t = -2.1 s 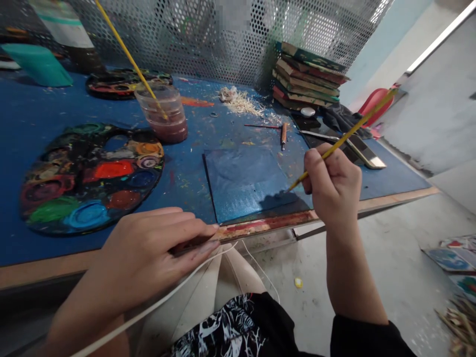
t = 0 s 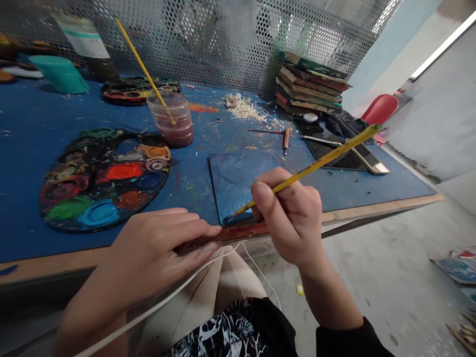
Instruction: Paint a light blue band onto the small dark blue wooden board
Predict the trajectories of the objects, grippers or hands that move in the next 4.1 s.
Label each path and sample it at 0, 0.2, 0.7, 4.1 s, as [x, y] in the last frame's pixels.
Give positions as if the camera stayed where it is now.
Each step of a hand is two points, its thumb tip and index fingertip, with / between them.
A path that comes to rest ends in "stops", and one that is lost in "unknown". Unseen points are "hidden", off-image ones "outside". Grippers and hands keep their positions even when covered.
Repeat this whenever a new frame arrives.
long yellow paintbrush: [303, 174] [297, 182] [386, 186] [356, 215]
right hand: [252, 192]/[252, 207] [250, 199]/[251, 214] [355, 180]/[345, 193] [380, 209]/[333, 214]

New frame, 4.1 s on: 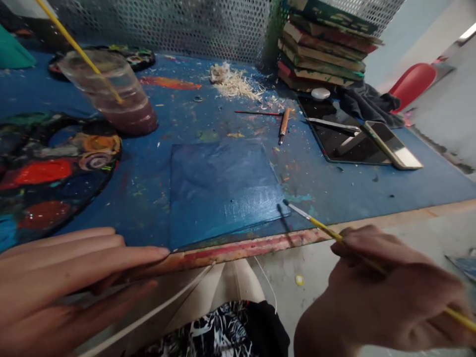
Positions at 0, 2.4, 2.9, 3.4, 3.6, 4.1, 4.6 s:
long yellow paintbrush: [376, 266] hidden [343, 148] [311, 159] [388, 150] [263, 130] [299, 106]
right hand: [429, 266]/[336, 252] [211, 156]/[228, 210] [287, 135]/[288, 185] [241, 146]/[250, 193] [328, 125]/[316, 168] [192, 134]/[215, 186] [227, 121]/[242, 173]

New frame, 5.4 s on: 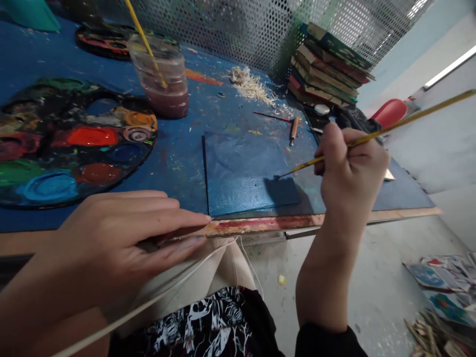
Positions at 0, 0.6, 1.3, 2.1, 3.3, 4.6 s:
long yellow paintbrush: [374, 135] [314, 109] [346, 156] [347, 194] [298, 139] [389, 161]
right hand: [333, 124]/[316, 158] [244, 115]/[245, 166] [249, 153]/[250, 202] [281, 171]/[271, 210] [263, 120]/[247, 164] [364, 137]/[339, 165]

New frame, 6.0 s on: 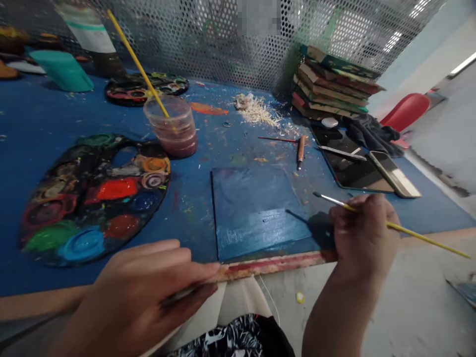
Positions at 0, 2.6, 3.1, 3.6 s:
long yellow paintbrush: [390, 225] [400, 203] [384, 200] [302, 189]
right hand: [366, 191]/[359, 210] [353, 196]/[352, 208] [356, 197]/[355, 211] [234, 208]/[237, 224]

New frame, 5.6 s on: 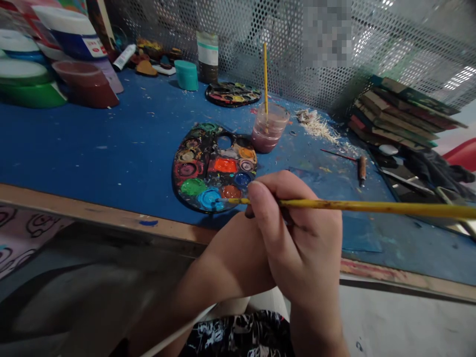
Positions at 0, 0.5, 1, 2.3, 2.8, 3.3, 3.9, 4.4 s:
long yellow paintbrush: [344, 206] [323, 194] [388, 199] [377, 277] [432, 298] [451, 311] outside [419, 200]
right hand: [248, 191]/[244, 211] [240, 187]/[238, 212] [378, 181]/[360, 188] [352, 253]/[342, 245] [393, 258]/[383, 250] [403, 267]/[395, 260] [471, 278]/[467, 268] [406, 189]/[396, 191]

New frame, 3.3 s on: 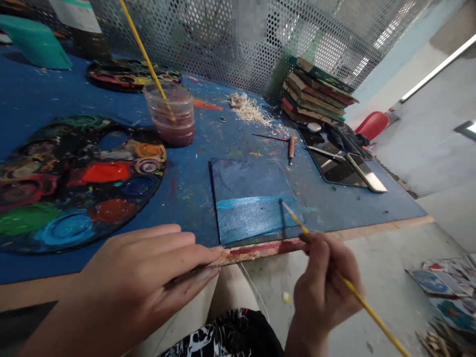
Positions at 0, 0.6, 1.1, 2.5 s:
long yellow paintbrush: [344, 279] [373, 273] [331, 174] [306, 216]
small dark blue wooden board: [253, 198] [253, 198] [253, 198] [233, 209]
left hand: [212, 265]/[220, 254] [215, 263]/[223, 254] [205, 244]/[205, 245] [167, 255]/[179, 218]
right hand: [313, 246]/[305, 243] [358, 239]/[354, 231] [321, 166]/[316, 169] [289, 205]/[281, 201]

